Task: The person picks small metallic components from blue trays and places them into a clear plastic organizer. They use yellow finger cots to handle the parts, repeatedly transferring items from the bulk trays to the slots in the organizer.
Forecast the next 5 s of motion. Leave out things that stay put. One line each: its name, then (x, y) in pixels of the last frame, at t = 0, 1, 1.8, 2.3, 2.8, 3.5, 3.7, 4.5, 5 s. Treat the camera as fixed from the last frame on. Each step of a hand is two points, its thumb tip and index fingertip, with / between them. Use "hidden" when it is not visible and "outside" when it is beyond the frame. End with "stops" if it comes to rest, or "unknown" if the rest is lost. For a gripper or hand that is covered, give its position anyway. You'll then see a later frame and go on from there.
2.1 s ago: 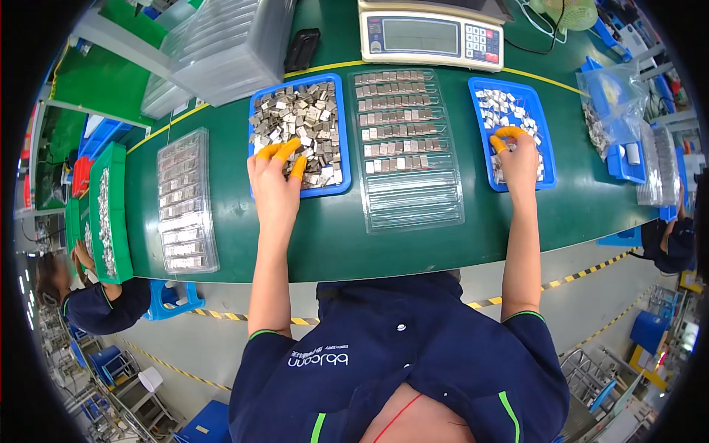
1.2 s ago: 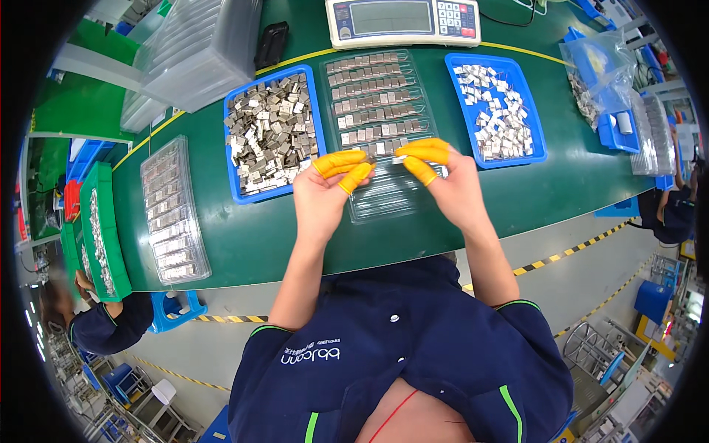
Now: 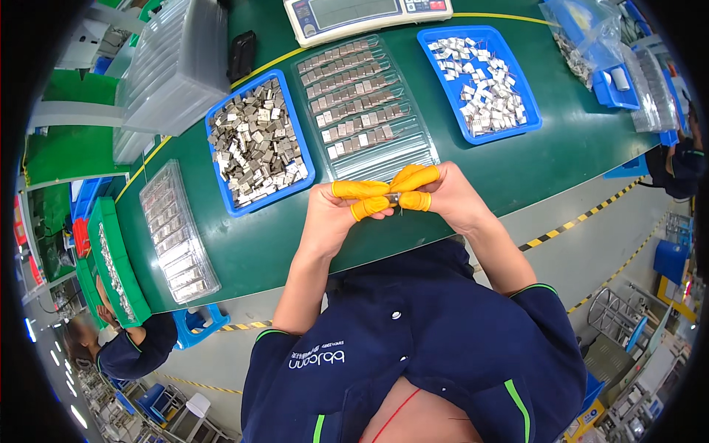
small metal connector shell: (391, 199) (395, 130) stops
small metal connector shell: hidden hidden (266, 140) (358, 152) (374, 152) (397, 178) (402, 183) (409, 163) (408, 167)
small white connector insert: hidden hidden (465, 77) (420, 117) (387, 147) (405, 178) (409, 183) hidden hidden
left hand: (378, 201)/(383, 188) (273, 131)/(261, 122) (267, 149)/(255, 140) (352, 163)/(344, 147) (368, 164)/(363, 145) (386, 182)/(386, 167) (389, 185)/(390, 171) (401, 169)/(407, 155) (403, 175)/(404, 156)
right hand: (400, 200)/(392, 190) (440, 104)/(442, 93) (466, 83)/(472, 74) (425, 126)/(423, 110) (394, 155)/(391, 132) (405, 182)/(399, 163) (410, 184)/(399, 171) (422, 175)/(423, 157) (419, 183)/(421, 159)

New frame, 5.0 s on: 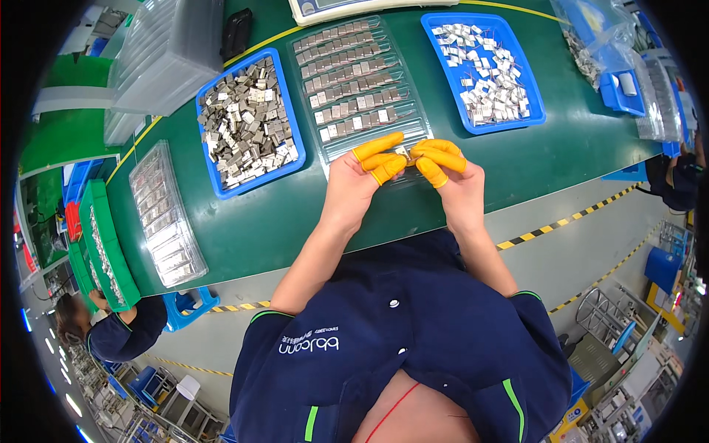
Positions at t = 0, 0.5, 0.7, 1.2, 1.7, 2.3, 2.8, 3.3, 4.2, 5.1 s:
small metal connector shell: (403, 154) (411, 178) (409, 180) (397, 129) (409, 109) (403, 113) (397, 113) stops
small metal connector shell: hidden hidden hidden hidden hidden hidden hidden hidden (319, 128) (348, 155)
small white connector insert: hidden hidden hidden hidden hidden hidden hidden hidden (395, 117) (364, 146)
left hand: (397, 161)/(399, 142) (399, 182)/(408, 165) (392, 183)/(402, 167) (386, 139)/(385, 118) (385, 122)/(382, 100) (412, 158)/(389, 115) (335, 143)/(288, 105) (276, 137)/(263, 126) (325, 139)/(318, 119) (345, 164)/(337, 149)
right hand: (414, 171)/(417, 146) (426, 187)/(415, 180) (420, 189)/(414, 179) (416, 143)/(411, 126) (429, 115)/(424, 102) (426, 118)/(416, 108) (479, 89)/(480, 71) (488, 92)/(490, 83) (397, 134)/(401, 121) (373, 158)/(373, 143)

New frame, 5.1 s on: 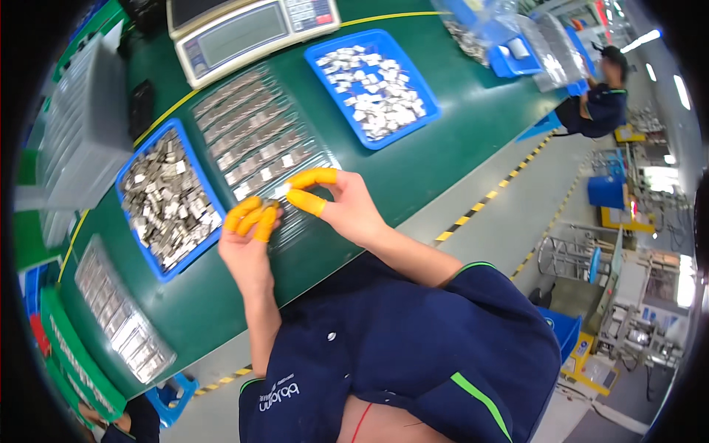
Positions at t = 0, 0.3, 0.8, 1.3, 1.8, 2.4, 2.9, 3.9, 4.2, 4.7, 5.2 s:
small metal connector shell: (270, 204) (284, 204) (283, 210) (287, 240) (257, 207) stops
small white connector insert: (282, 192) (290, 201) (295, 203) (295, 235) hidden hidden hidden hidden hidden hidden hidden
small metal connector shell: hidden hidden hidden hidden hidden hidden hidden (236, 217) (248, 215) (269, 203) (271, 204)
small white connector insert: hidden hidden hidden hidden hidden hidden hidden (356, 112) (285, 192) stops
left hand: (270, 213)/(259, 201) (278, 214)/(273, 199) (283, 219)/(278, 202) (282, 246)/(282, 230) (214, 240)/(203, 230) (210, 226)/(198, 219) (209, 220)/(200, 222) (237, 213)/(240, 214) (240, 216)/(247, 215) (267, 218)/(266, 203) (268, 218)/(266, 204)
right hand: (294, 201)/(290, 186) (303, 206)/(303, 195) (305, 213)/(301, 200) (297, 243)/(290, 232) (272, 199)/(269, 192) (354, 130)/(353, 118) (384, 118)/(392, 104) (357, 119)/(359, 102) (299, 197)/(294, 177) (293, 205)/(288, 190) (295, 203)/(292, 189)

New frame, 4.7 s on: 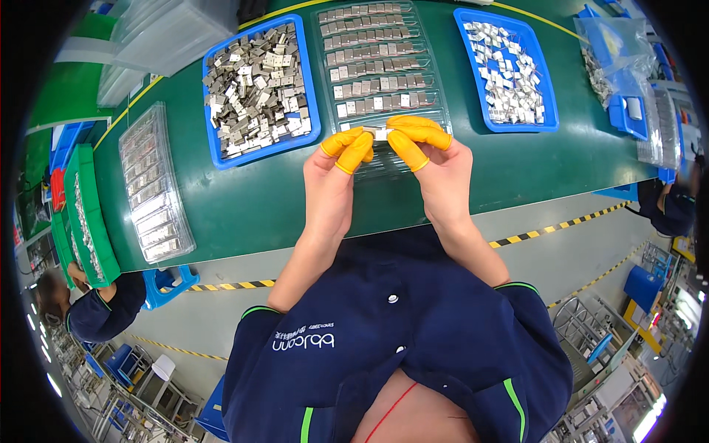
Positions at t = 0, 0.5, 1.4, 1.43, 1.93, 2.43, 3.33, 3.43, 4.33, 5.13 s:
small metal connector shell: (371, 132) (372, 133) (373, 152) (372, 150) (359, 129) stops
small metal connector shell: hidden hidden hidden hidden hidden hidden (309, 114) (310, 113) (380, 137) (394, 165)
small white connector insert: hidden hidden hidden hidden hidden hidden (514, 87) (519, 83) (393, 140) (401, 165)
left hand: (361, 146)/(364, 131) (362, 147)/(364, 133) (364, 166)/(376, 156) (362, 165)/(374, 155) (266, 154)/(258, 138) (272, 138)/(265, 129) (303, 125)/(307, 105) (304, 124)/(307, 105) (373, 149)/(375, 128) (380, 168)/(382, 151)
right hand: (394, 144)/(395, 127) (396, 143)/(399, 128) (380, 163)/(371, 147) (379, 161)/(369, 146) (374, 134)/(371, 123) (475, 112)/(480, 103) (521, 99)/(526, 91) (521, 95)/(528, 88) (408, 146)/(405, 129) (397, 170)/(393, 155)

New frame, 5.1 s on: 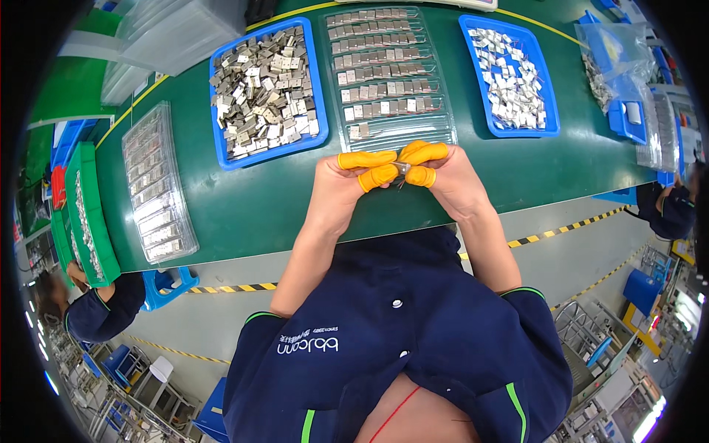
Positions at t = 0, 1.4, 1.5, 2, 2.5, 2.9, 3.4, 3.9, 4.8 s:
small metal connector shell: (400, 168) (370, 129) stops
small metal connector shell: hidden hidden hidden hidden (283, 123) (277, 109) (281, 108) (379, 125) (395, 150)
small white connector insert: hidden hidden hidden hidden hidden hidden (513, 87) (435, 102) (402, 150)
left hand: (387, 171)/(389, 155) (301, 128)/(288, 116) (299, 129)/(287, 116) (303, 136)/(293, 119) (293, 122)/(285, 113) (276, 115)/(263, 104) (287, 120)/(273, 103) (371, 138)/(366, 116) (385, 161)/(382, 141)
right hand: (403, 173)/(399, 158) (440, 113)/(445, 104) (479, 107)/(484, 99) (471, 108)/(474, 98) (515, 111)/(518, 99) (496, 104)/(505, 97) (513, 92)/(522, 85) (438, 112)/(440, 95) (409, 158)/(407, 140)

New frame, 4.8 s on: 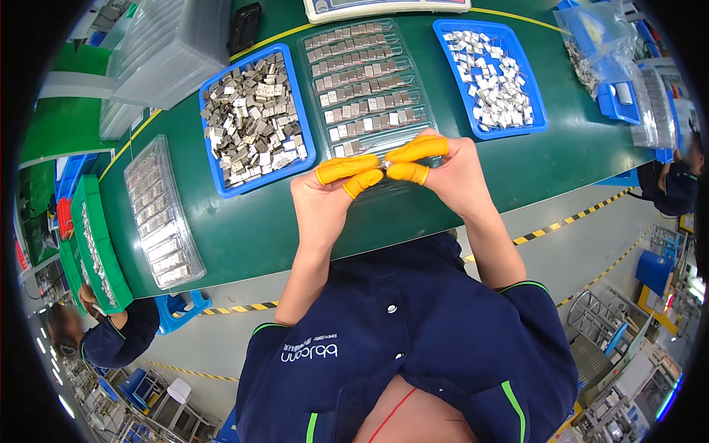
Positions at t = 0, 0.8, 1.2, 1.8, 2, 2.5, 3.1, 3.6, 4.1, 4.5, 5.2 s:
small metal connector shell: (381, 165) (375, 145) (367, 144) stops
small metal connector shell: hidden hidden hidden (279, 129) (285, 138) (331, 148) (368, 153) (372, 156) (378, 167) (388, 190) (380, 150)
small white connector insert: hidden hidden hidden hidden hidden (485, 81) (399, 130) (387, 150) (386, 169) (399, 193) hidden
left hand: (372, 177)/(368, 158) (330, 162)/(322, 147) (278, 147)/(265, 136) (279, 136)/(270, 126) (291, 145)/(278, 127) (319, 155)/(317, 136) (355, 161)/(356, 144) (361, 163)/(360, 147) (368, 175)/(364, 158) (373, 202)/(369, 180) (319, 172)/(304, 150)
right hand: (395, 172)/(392, 154) (387, 148)/(391, 137) (390, 142)/(384, 132) (479, 92)/(483, 81) (477, 94)/(484, 84) (484, 92)/(492, 79) (412, 137)/(404, 115) (393, 158)/(390, 144) (393, 173)/(387, 157) (399, 197)/(391, 184) (393, 163)/(391, 150)

